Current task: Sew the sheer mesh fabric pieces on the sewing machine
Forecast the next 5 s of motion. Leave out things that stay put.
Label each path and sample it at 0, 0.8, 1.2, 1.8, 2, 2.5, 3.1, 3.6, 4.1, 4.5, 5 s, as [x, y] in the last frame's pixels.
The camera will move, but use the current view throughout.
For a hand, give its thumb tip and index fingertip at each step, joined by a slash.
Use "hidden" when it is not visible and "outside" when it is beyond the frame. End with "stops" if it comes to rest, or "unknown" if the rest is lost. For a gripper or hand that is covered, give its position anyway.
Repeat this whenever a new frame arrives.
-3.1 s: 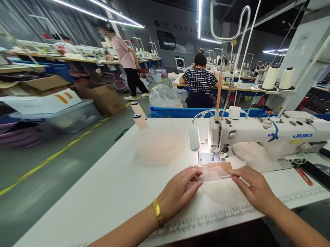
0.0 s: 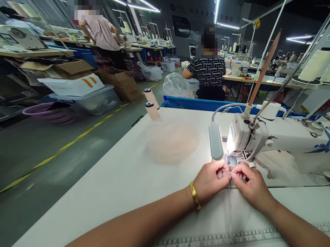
sheer pale pink mesh piece: [230, 193] [231, 192] [232, 191] [232, 184] [232, 183] [231, 180] [233, 169] [234, 165] [231, 180] [231, 173] [230, 165]
right hand: [234, 174]/[234, 179] [235, 173]/[234, 179] [233, 168]/[233, 171] [237, 169]/[229, 169] [238, 167]/[229, 166] [237, 167]/[230, 163] [242, 171]/[237, 174] [243, 166]/[241, 169] [239, 185]/[236, 188] [237, 180]/[231, 176] [239, 166]/[234, 171]

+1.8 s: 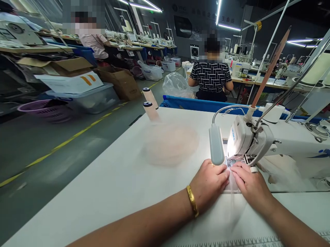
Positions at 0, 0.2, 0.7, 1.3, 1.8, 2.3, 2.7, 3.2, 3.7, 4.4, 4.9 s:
sheer pale pink mesh piece: [232, 188] [232, 188] [231, 184] [234, 173] [235, 169] [231, 184] [231, 177] [231, 168] [231, 177] [230, 175] [228, 169]
right hand: [237, 172]/[229, 172] [238, 171]/[229, 169] [238, 171]/[230, 166] [243, 175]/[238, 179] [244, 170]/[241, 173] [239, 190]/[236, 193] [237, 184]/[231, 180] [239, 170]/[235, 175] [245, 184]/[236, 188] [244, 182]/[231, 181] [244, 177]/[231, 170]

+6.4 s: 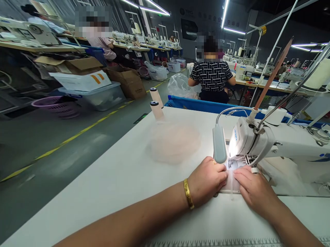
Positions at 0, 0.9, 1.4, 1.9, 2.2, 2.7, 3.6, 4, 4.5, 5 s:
sheer pale pink mesh piece: [231, 180] [231, 173] [230, 165] [225, 174] [213, 184] [224, 188] [228, 185] [228, 187] stops
left hand: [225, 179]/[224, 182] [220, 182]/[224, 187] [223, 169]/[221, 175] [223, 166]/[215, 172] [209, 172]/[210, 171] [221, 180]/[219, 178] [227, 179]/[218, 183] [228, 181]/[222, 183] [229, 181]/[231, 178] [226, 177]/[223, 178]
right hand: [245, 182]/[233, 180] [243, 183]/[232, 182] [244, 174]/[232, 165] [238, 182]/[226, 176] [222, 188]/[215, 187] [232, 189]/[231, 196] [233, 177]/[232, 181] [234, 177]/[234, 184] [233, 178]/[233, 185] [233, 175]/[234, 182]

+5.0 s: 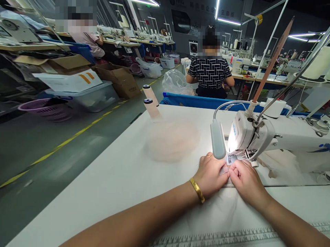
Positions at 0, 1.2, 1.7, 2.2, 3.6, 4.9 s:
sheer pale pink mesh piece: [229, 184] [229, 176] [222, 174] [222, 175] [229, 172] [227, 162]
left hand: [225, 172]/[223, 173] [223, 166]/[227, 171] unknown
right hand: [232, 169]/[234, 176] [238, 167]/[231, 168] [239, 168]/[230, 166] [239, 178]/[228, 176] [243, 178]/[231, 179] [245, 168]/[233, 160]

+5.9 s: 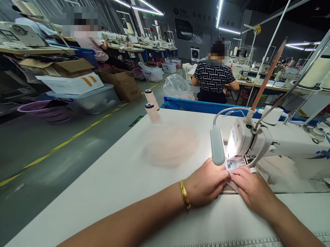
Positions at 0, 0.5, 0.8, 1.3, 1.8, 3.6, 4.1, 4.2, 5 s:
sheer pale pink mesh piece: [232, 178] [232, 179] [231, 177] [230, 172] [231, 169] [214, 182] [171, 209] [161, 203] [172, 148]
left hand: [224, 182]/[227, 185] [221, 183]/[226, 188] [223, 184]/[226, 188] [223, 180]/[226, 185] [228, 177]/[223, 176] unknown
right hand: [243, 182]/[233, 184] [245, 181]/[232, 180] [243, 182]/[230, 178] [244, 181]/[232, 179] [236, 173]/[232, 176] [229, 188]/[218, 186] [173, 234]/[175, 201] [169, 210]/[179, 192] [183, 131]/[187, 124]

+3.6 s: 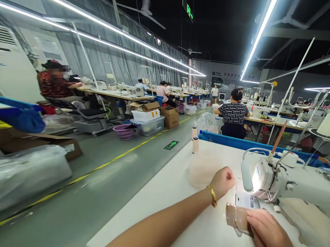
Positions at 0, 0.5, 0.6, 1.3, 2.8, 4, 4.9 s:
sheer pale pink mesh piece: [240, 213] [213, 216] [206, 210] [207, 171] hidden hidden hidden
sheer pale pink mesh piece: hidden hidden hidden hidden [295, 212] [264, 234] [246, 230]
right hand: [255, 225]/[244, 216] [213, 237]/[212, 215] [213, 215]/[215, 208] [215, 158]/[218, 153] [308, 216]/[299, 213] [276, 242]/[268, 228] [247, 219]/[247, 223]

